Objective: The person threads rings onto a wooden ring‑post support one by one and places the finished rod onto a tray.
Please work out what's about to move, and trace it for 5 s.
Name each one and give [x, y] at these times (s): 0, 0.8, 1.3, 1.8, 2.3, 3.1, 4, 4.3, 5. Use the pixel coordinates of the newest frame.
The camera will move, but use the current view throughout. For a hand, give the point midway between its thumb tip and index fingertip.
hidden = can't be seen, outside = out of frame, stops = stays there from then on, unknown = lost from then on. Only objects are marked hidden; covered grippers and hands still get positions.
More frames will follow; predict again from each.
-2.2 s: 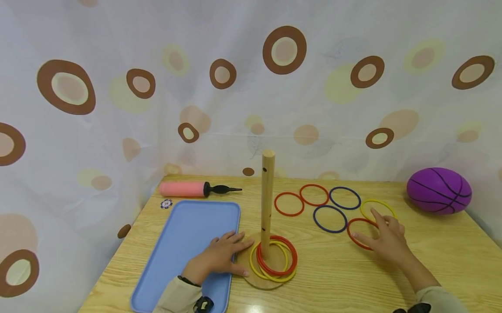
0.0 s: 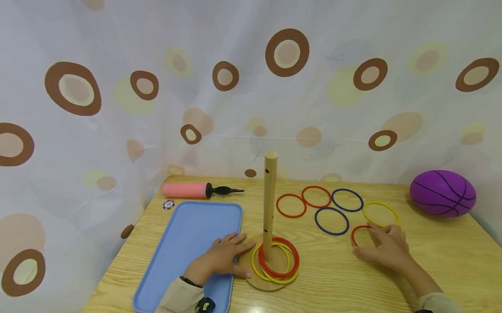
red plastic ring: [370, 241] [361, 220] [346, 201] [337, 177] [305, 161] [282, 195] [277, 258] stops
right hand: [362, 232] [351, 216] [338, 200] [324, 179] [299, 163] [280, 193] [278, 246] [281, 250] [314, 234]

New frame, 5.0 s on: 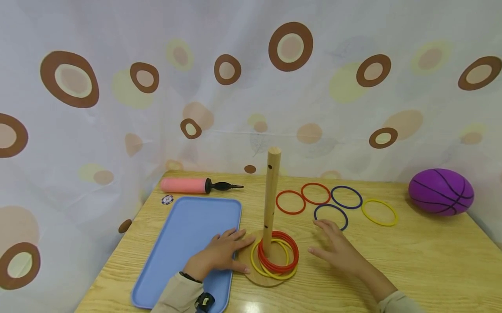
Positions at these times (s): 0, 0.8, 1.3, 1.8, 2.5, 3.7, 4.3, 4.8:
blue plastic ring: [331, 217] [331, 217] [331, 218] [333, 220] [330, 209] [332, 169] [322, 149] [294, 157]
right hand: [313, 230] [331, 213] [328, 211] [331, 214] [329, 205] [328, 171] [318, 152] [294, 156]

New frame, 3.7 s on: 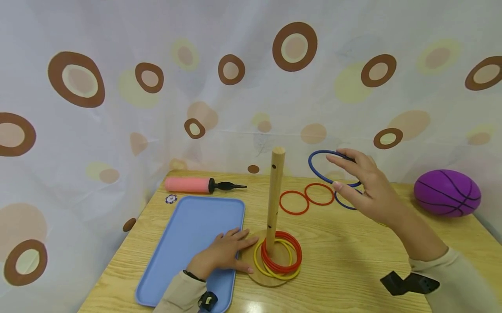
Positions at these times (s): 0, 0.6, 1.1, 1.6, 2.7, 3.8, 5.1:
blue plastic ring: [336, 169] [325, 149] [298, 156] [294, 179] [286, 230] [281, 249] [281, 248]
right hand: [333, 171] [322, 152] [298, 156] [296, 179] [287, 225] [287, 242] [359, 209]

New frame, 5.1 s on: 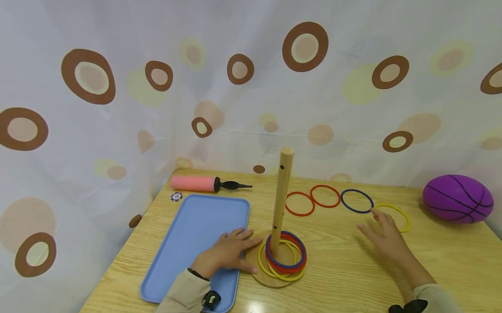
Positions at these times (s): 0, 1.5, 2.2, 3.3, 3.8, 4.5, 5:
yellow plastic ring: [391, 217] [391, 219] [393, 220] [361, 186] [346, 155] [298, 154] [289, 191]
right hand: [367, 213] [387, 210] [387, 208] [354, 181] [343, 154] [297, 151] [288, 186]

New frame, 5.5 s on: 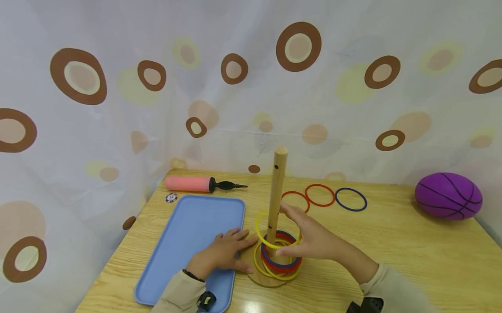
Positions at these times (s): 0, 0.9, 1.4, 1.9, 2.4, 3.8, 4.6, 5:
yellow plastic ring: [278, 230] [279, 254] stops
blue plastic ring: [351, 199] [351, 199] [351, 199] [351, 199] [351, 199] [352, 206] [361, 194] [357, 181]
right hand: [279, 221] [278, 244] [283, 243] [317, 213] [344, 196] [348, 202] [355, 190] [354, 180]

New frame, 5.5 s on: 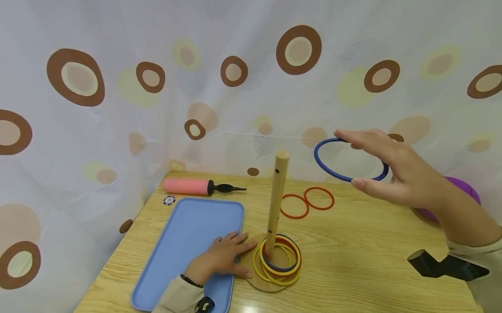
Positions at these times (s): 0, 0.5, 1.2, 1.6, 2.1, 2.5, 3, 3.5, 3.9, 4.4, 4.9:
blue plastic ring: [351, 161] [308, 151] [290, 176] [289, 200] [285, 230] [282, 244] [279, 253] stops
right hand: [344, 157] [304, 148] [289, 170] [289, 193] [286, 222] [283, 235] [280, 244] [284, 241] [295, 214] [296, 198] [294, 200]

